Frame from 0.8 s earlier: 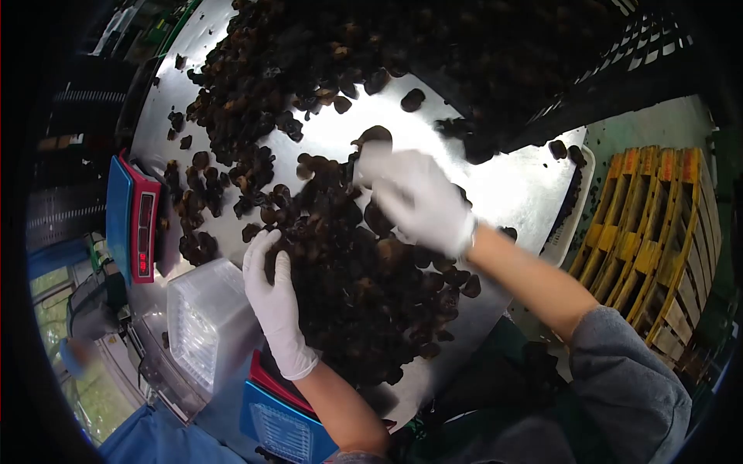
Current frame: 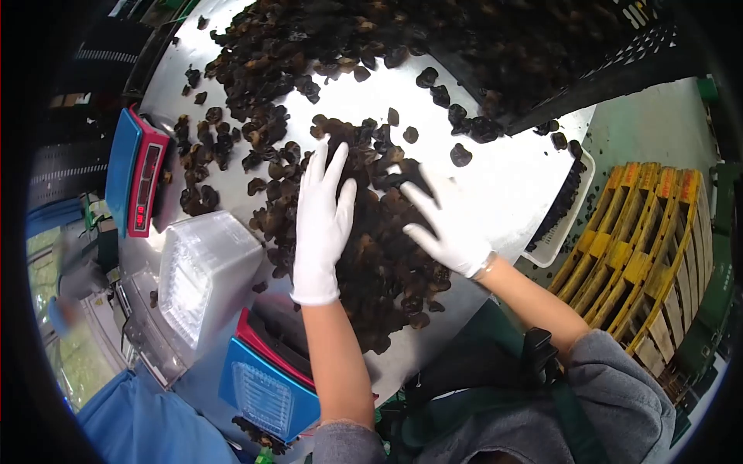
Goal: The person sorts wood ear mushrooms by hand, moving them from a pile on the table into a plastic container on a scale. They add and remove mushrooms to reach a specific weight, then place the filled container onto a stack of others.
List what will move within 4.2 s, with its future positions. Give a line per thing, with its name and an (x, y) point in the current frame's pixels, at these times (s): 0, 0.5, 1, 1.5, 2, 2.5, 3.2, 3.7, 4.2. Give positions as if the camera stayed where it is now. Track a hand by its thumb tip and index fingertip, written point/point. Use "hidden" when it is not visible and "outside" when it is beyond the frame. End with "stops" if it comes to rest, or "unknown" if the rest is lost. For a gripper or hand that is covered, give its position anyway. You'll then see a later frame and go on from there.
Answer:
handful of wood ear mushrooms: (369, 296) (369, 296) (369, 296) (346, 302) (336, 300) (257, 413) stops
dark wood ear mushroom piece: hidden hidden hidden hidden hidden hidden (368, 331) (334, 345) (250, 383)
left hand: (349, 182)/(344, 145) (347, 333)/(339, 310) (357, 344)/(311, 340) (374, 321)/(295, 314) (350, 321)/(304, 296) (275, 426)/(235, 410) (262, 452)/(244, 445) (274, 447)/(260, 439) (274, 449)/(262, 441)
right hand: (409, 229)/(410, 185) (361, 144)/(362, 135) (473, 208)/(462, 186) (380, 314)/(316, 288) (345, 313)/(305, 302) (270, 407)/(240, 405) (371, 361)/(335, 343) (315, 377)/(305, 371) (249, 397)/(235, 381)

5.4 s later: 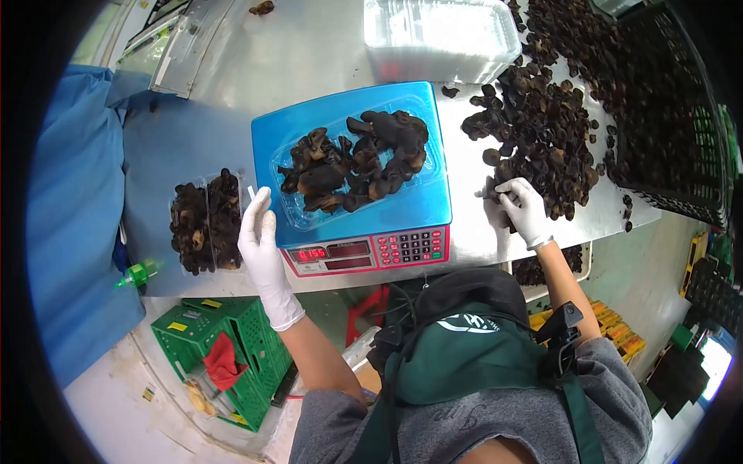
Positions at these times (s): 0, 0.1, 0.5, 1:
small wood ear mushroom piece: (490, 189) (485, 189) (473, 164) (371, 121)
left hand: (269, 212)/(263, 190) (270, 212)/(263, 191) (260, 210)/(257, 191) (332, 209)/(322, 184)
right hand: (502, 198)/(500, 193) (497, 199)/(495, 193) (488, 168)/(486, 160) (382, 126)/(374, 118)

